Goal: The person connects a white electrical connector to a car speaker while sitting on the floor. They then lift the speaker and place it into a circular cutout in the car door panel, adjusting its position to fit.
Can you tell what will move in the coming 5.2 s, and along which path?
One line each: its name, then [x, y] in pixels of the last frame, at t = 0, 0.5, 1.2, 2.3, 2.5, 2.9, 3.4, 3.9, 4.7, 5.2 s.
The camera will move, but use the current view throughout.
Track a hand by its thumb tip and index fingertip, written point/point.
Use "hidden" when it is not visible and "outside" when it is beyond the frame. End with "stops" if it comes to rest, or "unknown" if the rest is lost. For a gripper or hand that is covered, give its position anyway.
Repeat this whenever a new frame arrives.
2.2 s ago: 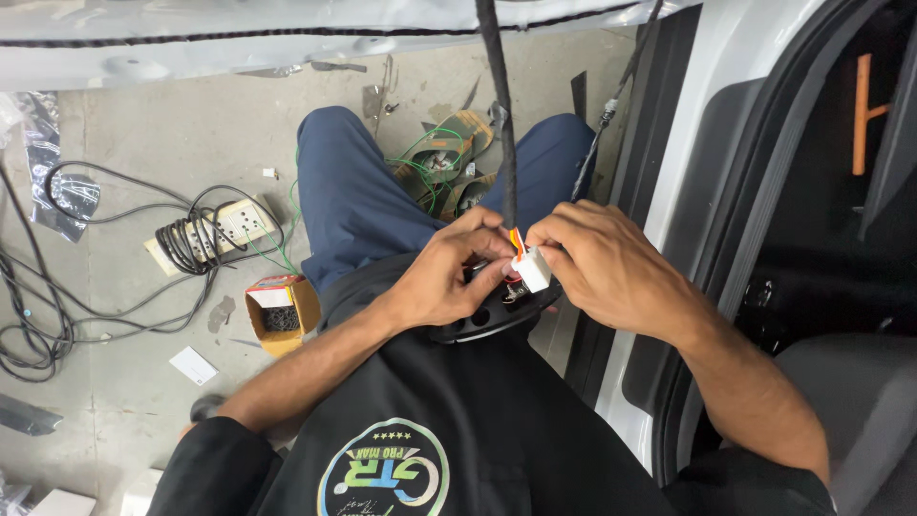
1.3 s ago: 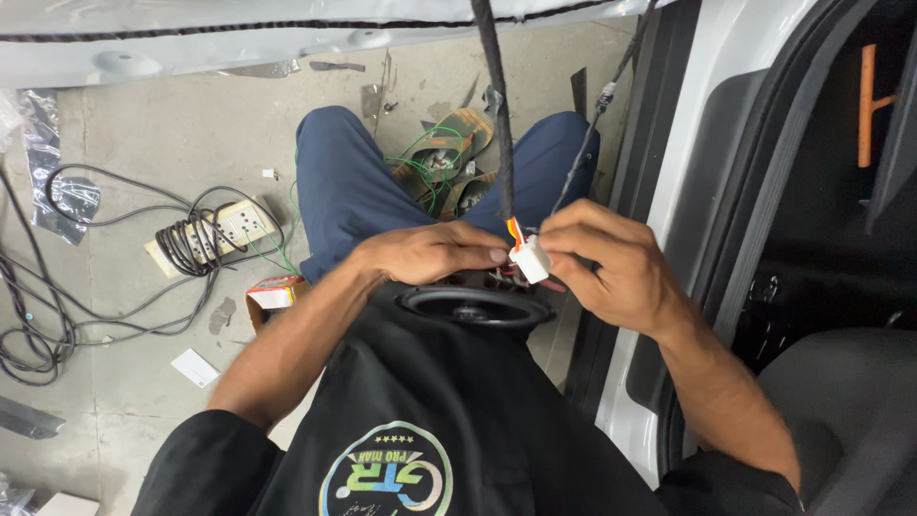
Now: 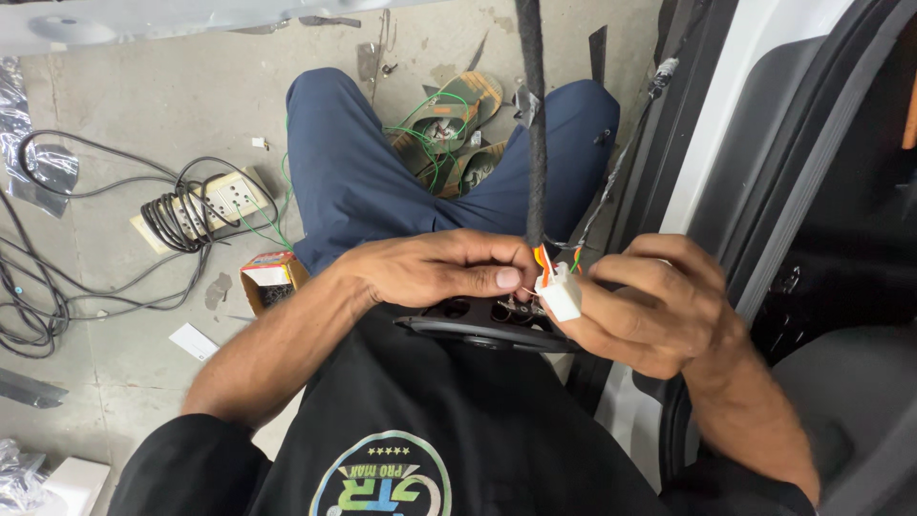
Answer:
white connector on black wrapped cable: [559, 294] [552, 294] [556, 291] [548, 319] [553, 322] [555, 323] [553, 322] [554, 321] [548, 322] [550, 314]
thin twisted speaker wire: [610, 179] [621, 162] [621, 176] [617, 175] [615, 174] [617, 176] [613, 174] [613, 172] [612, 172] [605, 175]
left hand: [518, 279]/[527, 299] [521, 280]/[542, 273] [491, 299]/[513, 295] [500, 310]/[534, 296] [503, 313]/[523, 306] [500, 316]/[520, 308] [496, 317]/[520, 308] [503, 316]/[514, 308] [501, 296]/[515, 306] [506, 278]/[545, 294]
right hand: [557, 300]/[562, 307] [563, 272]/[556, 254] [544, 300]/[569, 290] [556, 321]/[575, 308] [549, 321]/[573, 307] [550, 317]/[551, 305] [546, 315]/[555, 302] [540, 315]/[548, 301] [541, 300]/[557, 295] [552, 314]/[560, 313]

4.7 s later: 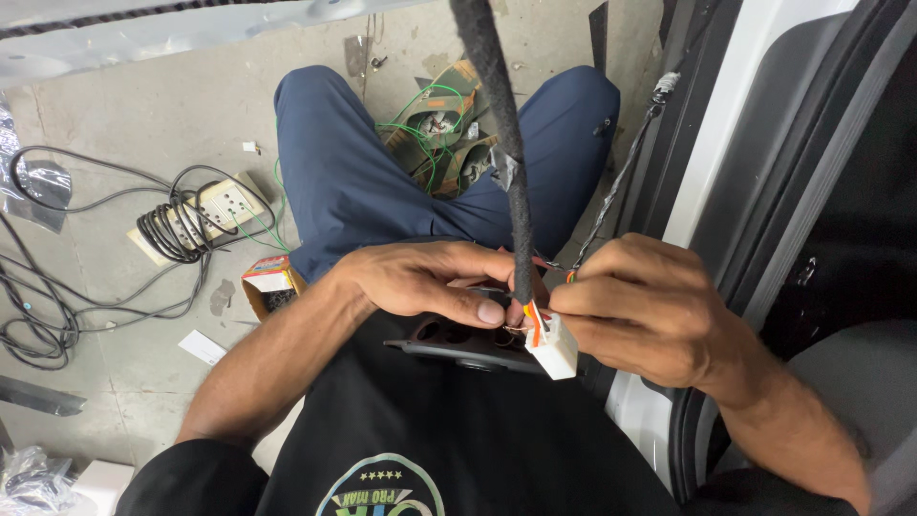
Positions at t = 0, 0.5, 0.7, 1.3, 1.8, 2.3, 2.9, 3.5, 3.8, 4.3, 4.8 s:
white connector on black wrapped cable: [553, 347] [555, 335] [559, 334] [553, 328] [553, 328] [555, 312] [540, 327] [557, 349] [560, 352] [557, 357] [549, 351]
thin twisted speaker wire: [618, 181] [610, 183] [610, 185] [626, 176] [603, 185] [617, 171] [627, 169] [643, 171] [646, 169] [624, 186] [635, 172]
left hand: [501, 321]/[517, 328] [506, 300]/[549, 313] [517, 308]/[550, 318] [528, 303]/[554, 294] [491, 284]/[488, 291] [487, 314]/[508, 313] [513, 322]/[516, 313] [506, 326]/[518, 313] [510, 316]/[525, 322] [516, 319]/[517, 342] [528, 321]/[532, 311]
right hand: [545, 322]/[562, 317] [557, 334]/[566, 334] [558, 340]/[555, 331] [560, 299]/[549, 284] [565, 298]/[568, 289] [562, 295]/[578, 307] [550, 318]/[568, 320] [551, 329]/[568, 312] [564, 338]/[572, 322] [568, 332]/[577, 327] [567, 325]/[562, 304]

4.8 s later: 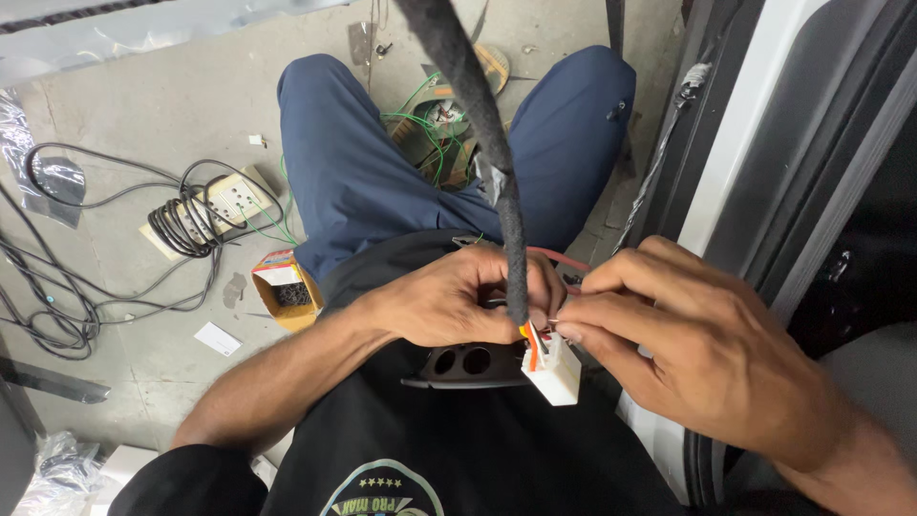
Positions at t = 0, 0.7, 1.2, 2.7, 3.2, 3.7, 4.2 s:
round black car speaker: [480, 358] [463, 355] [474, 366] [481, 369] [481, 369] [475, 375] [469, 382]
white connector on black wrapped cable: [553, 370] [568, 368] [569, 378] [573, 334] [570, 355] [564, 363] [584, 360]
left hand: [532, 336]/[536, 326] [467, 339]/[490, 335] [481, 352]/[497, 340] [519, 332]/[506, 326] [521, 334]/[509, 326] [491, 373]/[499, 363] [488, 382]/[500, 370]
right hand: [573, 342]/[568, 320] [579, 348]/[584, 339] [567, 387]/[559, 367] [519, 366]/[509, 343] [531, 360]/[522, 351] [557, 360]/[529, 356] [552, 368]/[540, 361]

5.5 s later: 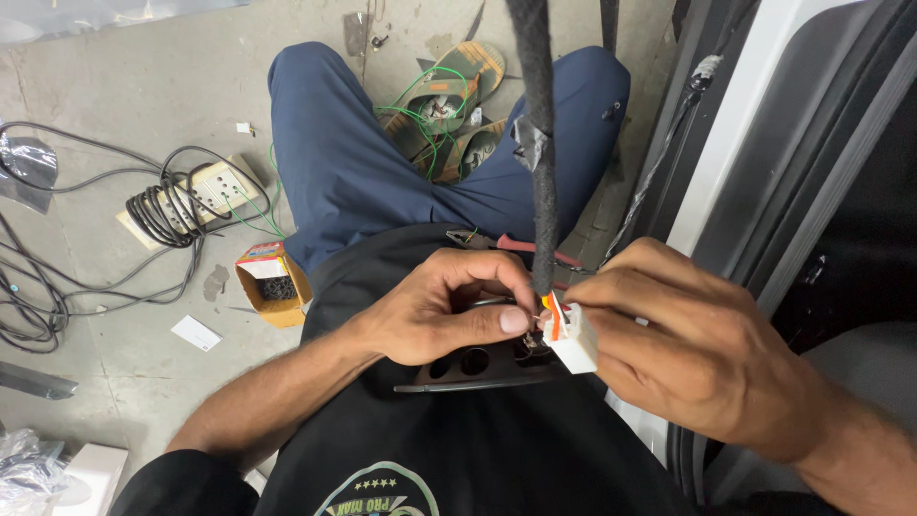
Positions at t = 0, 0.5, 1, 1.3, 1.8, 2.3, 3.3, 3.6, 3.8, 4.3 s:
white connector on black wrapped cable: [572, 340] [573, 334] [580, 326] [590, 333] [597, 299] [633, 337] [597, 341] [600, 338] [596, 334] [584, 322]
left hand: [521, 323]/[532, 317] [518, 290]/[520, 286] [520, 305]/[522, 292] [504, 308]/[505, 308] [496, 349]/[494, 339] [497, 353]/[503, 345] [496, 353]/[504, 341] [500, 352]/[500, 341] [501, 349]/[511, 329] [523, 351]/[522, 332]
right hand: [579, 342]/[579, 328] [574, 311]/[554, 265] [584, 298]/[558, 286] [591, 296]/[613, 315] [555, 356]/[548, 337] [551, 353]/[543, 318] [547, 333]/[528, 322] [546, 336]/[527, 318] [543, 333]/[526, 313] [561, 328]/[540, 317]

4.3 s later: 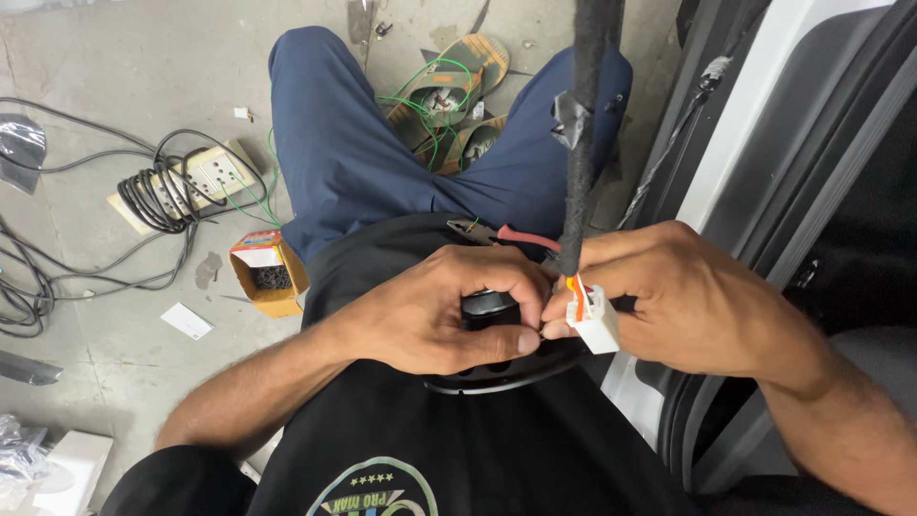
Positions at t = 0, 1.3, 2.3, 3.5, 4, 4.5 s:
round black car speaker: [502, 351] [524, 359] [510, 362] [524, 378] [539, 376] [537, 366]
white connector on black wrapped cable: [593, 320] [568, 310] [625, 310] [570, 315] [570, 312] [558, 308]
thin twisted speaker wire: [656, 165] [681, 159] [675, 174] [673, 160] [660, 170] [652, 168]
left hand: [532, 347]/[532, 328] [530, 296]/[569, 284] [515, 342]/[526, 315] [539, 311]/[553, 289] [536, 334]/[565, 315] [546, 333]/[575, 324]
right hand: [569, 325]/[549, 313] [576, 301]/[571, 284] [568, 334]/[565, 318] [580, 309]/[579, 296] [593, 300]/[581, 293] [585, 298]/[574, 285]

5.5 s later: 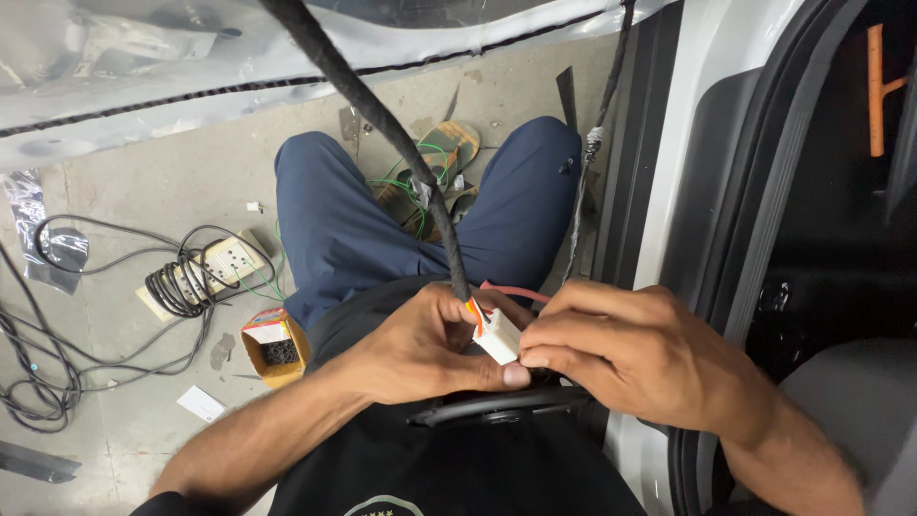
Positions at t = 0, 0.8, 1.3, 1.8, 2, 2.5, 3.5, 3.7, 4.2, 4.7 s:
round black car speaker: [499, 398] [510, 385] [502, 383] [503, 377] stops
white connector on black wrapped cable: [497, 337] [498, 335] [498, 327] [499, 326] [499, 321] [506, 312] [502, 307] [504, 307] [495, 313] [490, 314]
left hand: [520, 382]/[530, 362] [530, 354]/[529, 347] [510, 348]/[524, 344] [506, 330]/[515, 308] [512, 340]/[528, 328] [507, 343]/[526, 325] [516, 336]/[541, 321] [516, 347]/[533, 327] [516, 337]/[532, 330] [520, 333]/[531, 323]
right hand: [541, 359]/[533, 344] [547, 350]/[542, 333] [549, 349]/[541, 341] [549, 338]/[547, 323] [546, 333]/[544, 321] [542, 329]/[536, 315] [540, 349]/[527, 333] [530, 337]/[530, 315] [553, 337]/[541, 324] [547, 336]/[539, 329]

